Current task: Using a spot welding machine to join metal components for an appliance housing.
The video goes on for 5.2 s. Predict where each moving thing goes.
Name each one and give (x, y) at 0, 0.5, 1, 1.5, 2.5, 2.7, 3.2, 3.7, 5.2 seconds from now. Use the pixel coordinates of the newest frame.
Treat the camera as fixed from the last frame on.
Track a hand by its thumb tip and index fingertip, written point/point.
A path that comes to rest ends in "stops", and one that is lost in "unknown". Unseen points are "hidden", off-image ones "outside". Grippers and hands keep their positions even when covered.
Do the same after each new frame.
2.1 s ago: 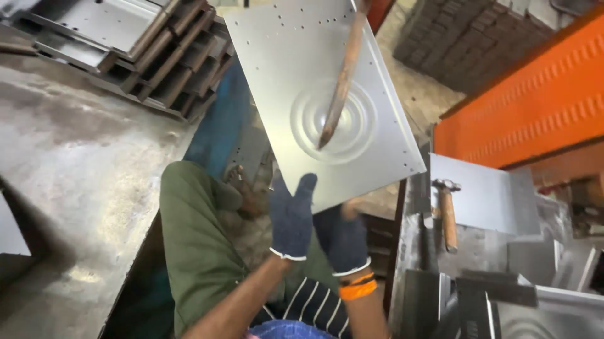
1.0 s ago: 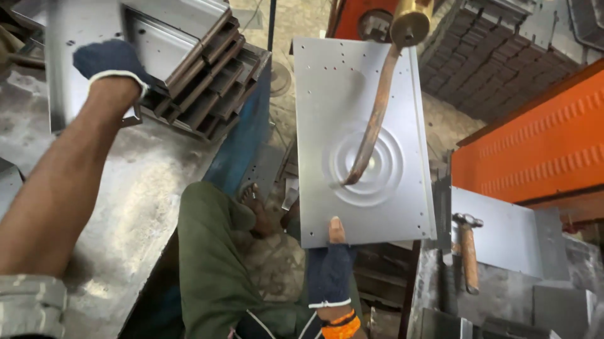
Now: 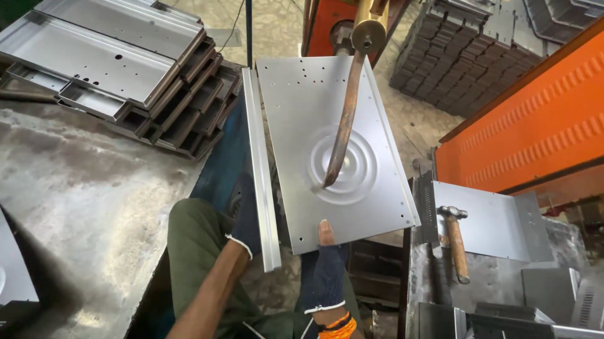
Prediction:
steel housing panel with embossed circular rings: (332, 151) (332, 151) (333, 142) (334, 144) (359, 108) (345, 113) (320, 145) (323, 146) (380, 137)
narrow flanged steel side panel: (260, 169) (268, 155) (271, 147) (286, 151) (309, 117) (298, 126) (294, 199) (302, 206) (388, 204)
left hand: (248, 181)/(269, 196) (254, 166)/(281, 173) (282, 196)/(288, 187) (308, 188)/(292, 151) (319, 147)/(305, 107) (316, 167)/(298, 134) (337, 223)/(320, 209) (209, 139)/(214, 133) (290, 152)/(285, 126)
right hand: (325, 225)/(322, 212) (323, 225)/(325, 214) (321, 232)/(328, 218) (352, 210)/(356, 192) (366, 172)/(371, 156) (369, 185)/(373, 165) (386, 204)/(384, 187) (392, 202)/(389, 183) (463, 180)/(454, 173)

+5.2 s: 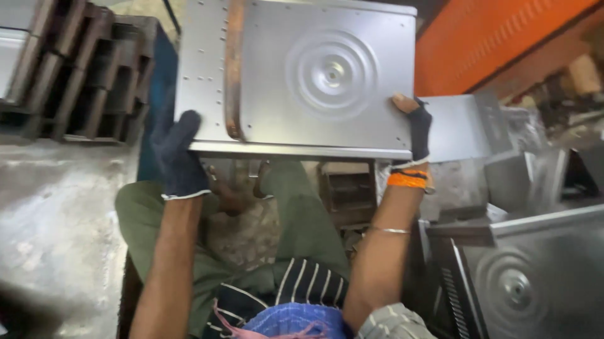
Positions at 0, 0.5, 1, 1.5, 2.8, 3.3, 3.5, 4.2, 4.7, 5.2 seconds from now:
steel housing panel with embossed circular rings: (297, 73) (294, 76) (296, 71) (306, 66) (307, 70) (321, 64) (331, 71) (345, 73) (293, 67) (266, 72)
narrow flanged steel side panel: (300, 152) (299, 154) (305, 148) (314, 145) (320, 147) (332, 141) (342, 146) (355, 150) (306, 146) (277, 152)
left hand: (193, 117)/(181, 87) (193, 126)/(178, 89) (202, 122)/(182, 88) (209, 122)/(194, 89) (209, 123)/(200, 101) (252, 149)/(209, 99) (283, 158)/(223, 101) (284, 162)/(226, 103) (240, 161)/(194, 117) (213, 161)/(173, 128)
right hand: (401, 100)/(392, 94) (401, 92)/(391, 93) (402, 104)/(391, 96) (416, 101)/(402, 81) (424, 102)/(412, 74) (437, 93)/(425, 64) (444, 100)/(435, 78) (461, 104)/(444, 82) (417, 94)/(400, 68) (446, 96)/(386, 74)

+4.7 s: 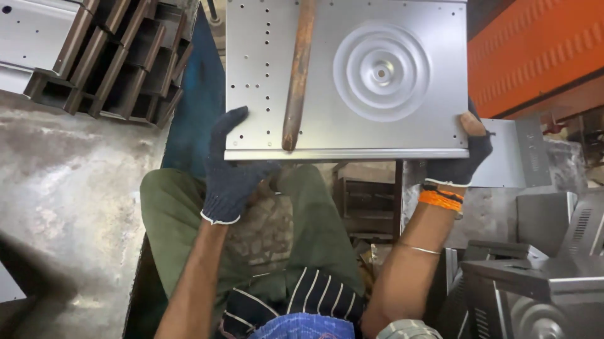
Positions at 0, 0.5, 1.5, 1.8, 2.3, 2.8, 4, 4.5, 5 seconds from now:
steel housing panel with embossed circular rings: (347, 73) (320, 76) (260, 64) (237, 60) (250, 68) (249, 60) (246, 73) (327, 126) (322, 148)
narrow flanged steel side panel: (347, 155) (318, 158) (263, 149) (232, 146) (243, 152) (243, 145) (237, 154) (301, 193) (252, 176)
left hand: (280, 163)/(241, 112) (253, 159)/(219, 121) (128, 154)/(150, 126) (133, 126)/(127, 116) (152, 140)/(138, 130) (153, 133)/(133, 136) (154, 133)/(133, 136) (272, 172)/(226, 98) (239, 138)/(235, 135)
right hand: (472, 118)/(456, 87) (507, 125)/(440, 92) (423, 115)/(386, 91) (401, 113)/(366, 85) (412, 125)/(378, 94) (406, 128)/(371, 98) (408, 125)/(375, 97) (421, 134)/(403, 123) (377, 158)/(354, 158)

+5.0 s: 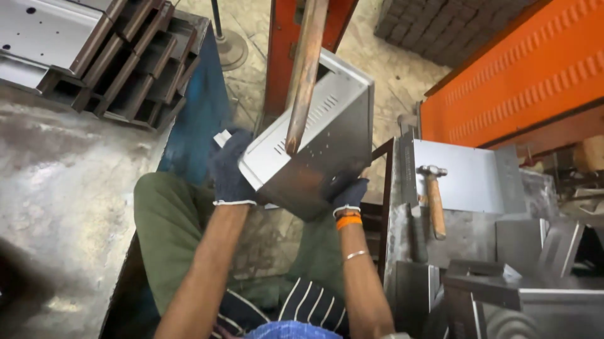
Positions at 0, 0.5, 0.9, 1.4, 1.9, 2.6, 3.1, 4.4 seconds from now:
steel housing panel with embossed circular rings: (316, 151) (310, 146) (331, 149) (334, 150) (335, 153) (335, 139) (335, 129) (320, 217)
narrow flanged steel side panel: (247, 174) (245, 122) (266, 138) (267, 141) (268, 144) (268, 130) (267, 117) (234, 203)
left hand: (239, 134)/(235, 131) (262, 91)/(254, 86) (276, 92)/(280, 91) (286, 107)/(287, 94) (280, 103)/(283, 98) (276, 78)/(276, 89) (275, 73)/(277, 80) (162, 164)/(182, 150)
right hand: (368, 164)/(346, 163) (320, 102)/(329, 96) (318, 103)/(335, 121) (318, 105)/(338, 125) (316, 108)/(337, 127) (314, 94)/(335, 114) (313, 83)/(335, 104) (313, 166)/(320, 187)

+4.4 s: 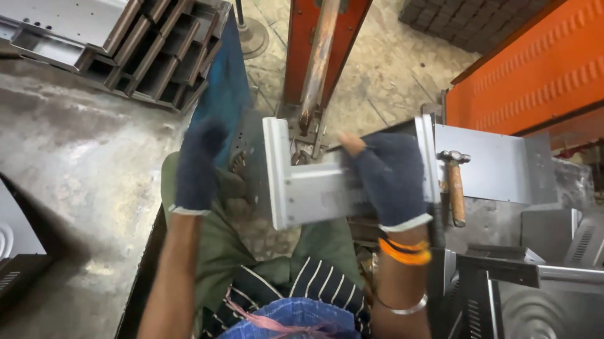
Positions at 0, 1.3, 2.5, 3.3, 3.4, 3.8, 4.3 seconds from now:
steel housing panel with embossed circular rings: (349, 188) (252, 106) (261, 92) (272, 77) (275, 80) (271, 80) (255, 145)
narrow flanged steel side panel: (269, 171) (323, 136) (323, 127) (335, 116) (336, 117) (333, 118) (338, 154)
left hand: (198, 138)/(216, 127) (299, 75)/(278, 88) (306, 66)/(283, 79) (315, 52)/(297, 65) (315, 53)/(297, 65) (321, 60)/(299, 69) (303, 101)/(276, 122)
right hand: (345, 138)/(349, 160) (349, 83)/(341, 104) (353, 83)/(341, 100) (362, 72)/(348, 91) (361, 75)/(347, 93) (359, 76)/(350, 94) (380, 103)/(354, 106)

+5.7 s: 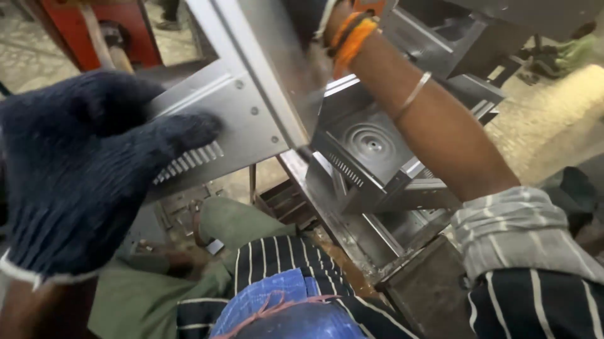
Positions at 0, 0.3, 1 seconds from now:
steel housing panel with embossed circular rings: (189, 132) (284, 64) (413, 60)
narrow flanged steel side panel: (278, 66) (367, 62) (432, 107)
left hand: (195, 101)/(184, 92) (280, 52)/(288, 32) (360, 98)/(351, 44)

